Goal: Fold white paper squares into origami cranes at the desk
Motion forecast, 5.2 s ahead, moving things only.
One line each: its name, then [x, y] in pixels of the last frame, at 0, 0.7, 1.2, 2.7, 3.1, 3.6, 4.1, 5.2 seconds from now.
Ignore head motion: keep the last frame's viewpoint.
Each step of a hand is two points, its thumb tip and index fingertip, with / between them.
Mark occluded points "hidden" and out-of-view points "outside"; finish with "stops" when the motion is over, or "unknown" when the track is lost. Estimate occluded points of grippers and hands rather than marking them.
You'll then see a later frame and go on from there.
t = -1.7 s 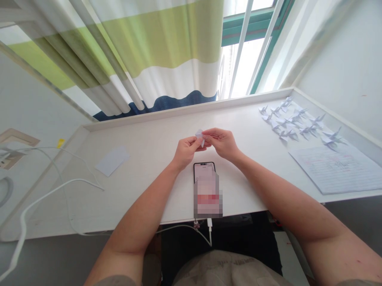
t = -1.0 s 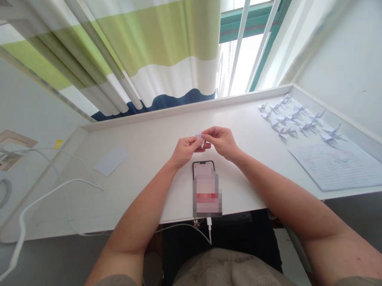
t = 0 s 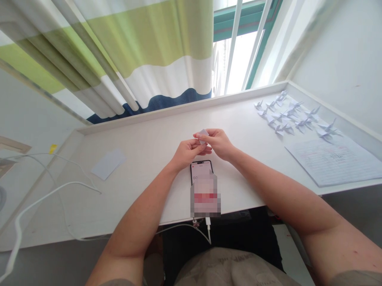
small folded white origami paper: [203, 136] [199, 134] [201, 133] [195, 134] [196, 136] [196, 135] [196, 134] [198, 136]
left hand: [210, 144]/[210, 147] [207, 142]/[207, 143] [209, 142]/[210, 144] [196, 132]/[194, 137] [196, 132]/[196, 137] [195, 131]/[195, 138] [195, 131]/[195, 137] [195, 134]/[193, 140]
right hand: [194, 135]/[198, 141] [195, 136]/[194, 140] [196, 133]/[196, 138] [196, 136]/[198, 141] [197, 137]/[200, 142] [193, 137]/[200, 142] [193, 136]/[199, 143] [191, 140]/[192, 145]

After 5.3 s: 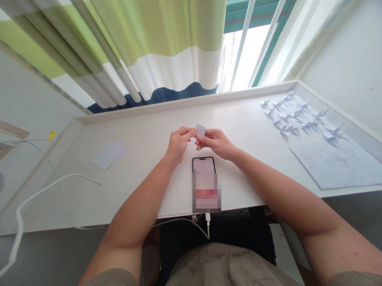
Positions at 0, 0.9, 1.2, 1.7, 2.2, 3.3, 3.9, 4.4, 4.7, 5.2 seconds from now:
small folded white origami paper: [201, 131] [198, 130] [198, 130] [201, 132] [201, 131] [204, 128] [202, 129] [202, 134] [201, 136] [202, 140]
left hand: [198, 128]/[196, 135] [195, 126]/[194, 132] [196, 126]/[195, 131] [200, 128]/[198, 133] [206, 130]/[200, 136] [211, 132]/[207, 140] [211, 133]/[207, 144] [202, 134]/[201, 131] [200, 135]/[198, 134] [199, 139]/[199, 135]
right hand: [196, 136]/[194, 139] [196, 139]/[196, 143] [195, 140]/[195, 144] [199, 130]/[202, 140] [201, 127]/[203, 138] [204, 122]/[209, 137] [203, 124]/[205, 133] [199, 131]/[203, 130] [199, 134]/[200, 134] [204, 138]/[200, 135]

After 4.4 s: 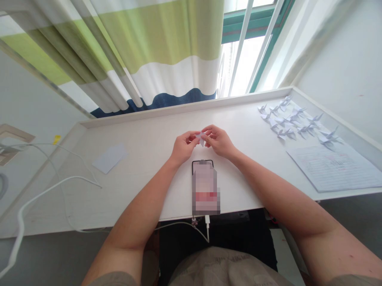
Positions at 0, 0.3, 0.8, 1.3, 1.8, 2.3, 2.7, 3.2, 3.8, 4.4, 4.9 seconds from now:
small folded white origami paper: [202, 138] [200, 139] [201, 143] [202, 144] [202, 147] [202, 149] [202, 140] [202, 142] [201, 143] [204, 141] [203, 139]
left hand: [202, 138]/[201, 135] [200, 139]/[198, 138] [199, 143]/[198, 139] [199, 145]/[199, 141] [198, 145]/[200, 141] [198, 145]/[200, 146] [199, 136]/[197, 139] [202, 135]/[200, 142] [205, 140]/[198, 142] [205, 142]/[201, 139] [201, 138]/[202, 137]
right hand: [199, 135]/[202, 134] [199, 138]/[199, 138] [203, 142]/[200, 138] [202, 144]/[198, 139] [202, 141]/[200, 142] [204, 142]/[201, 145] [200, 137]/[201, 138] [198, 140]/[203, 134] [199, 139]/[200, 139] [201, 133]/[204, 137] [201, 135]/[201, 132]

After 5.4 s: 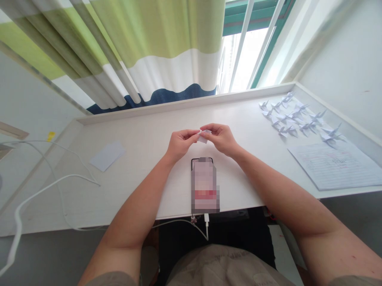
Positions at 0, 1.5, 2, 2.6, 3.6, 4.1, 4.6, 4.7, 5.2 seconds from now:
left hand: [202, 135]/[201, 133] [202, 134]/[198, 136] [198, 132]/[196, 134] [191, 123]/[196, 134] [199, 132]/[198, 132] [198, 131]/[197, 134] [206, 136]/[203, 139] [205, 136]/[203, 139] [202, 132]/[200, 137]

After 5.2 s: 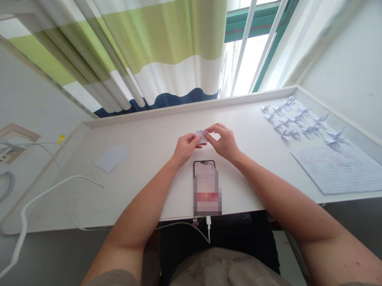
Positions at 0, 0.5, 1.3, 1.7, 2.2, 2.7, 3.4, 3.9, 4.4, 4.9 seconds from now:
right hand: [205, 134]/[203, 134] [203, 136]/[199, 138] [200, 135]/[204, 139] [201, 135]/[205, 139] [203, 130]/[203, 139] [201, 134]/[204, 139] [199, 137]/[201, 142] [198, 141]/[203, 148] [200, 134]/[203, 139] [201, 141]/[198, 138]

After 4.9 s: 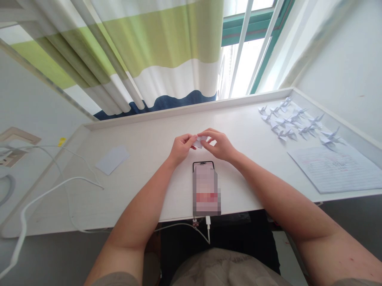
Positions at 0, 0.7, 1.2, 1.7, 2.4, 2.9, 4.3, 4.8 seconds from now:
left hand: [199, 134]/[199, 143] [202, 136]/[200, 139] [199, 136]/[201, 137] [201, 137]/[203, 134] [204, 139]/[202, 139] stops
right hand: [199, 142]/[196, 139] [203, 141]/[197, 144] [204, 143]/[199, 148] [203, 139]/[202, 141] [205, 136]/[205, 133] [201, 139]/[202, 140] [201, 139]/[205, 142] [201, 138]/[207, 142]

